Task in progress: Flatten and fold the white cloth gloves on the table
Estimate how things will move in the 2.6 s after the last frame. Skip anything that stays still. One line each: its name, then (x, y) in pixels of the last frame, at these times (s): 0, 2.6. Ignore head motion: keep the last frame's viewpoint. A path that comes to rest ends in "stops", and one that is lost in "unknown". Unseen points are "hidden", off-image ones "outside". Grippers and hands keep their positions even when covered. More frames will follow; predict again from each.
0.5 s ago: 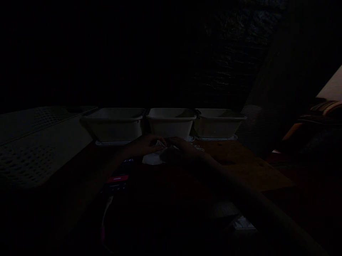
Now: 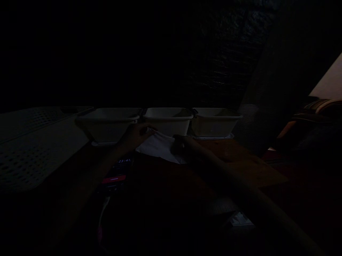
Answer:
white cloth glove: (163, 147) (174, 125)

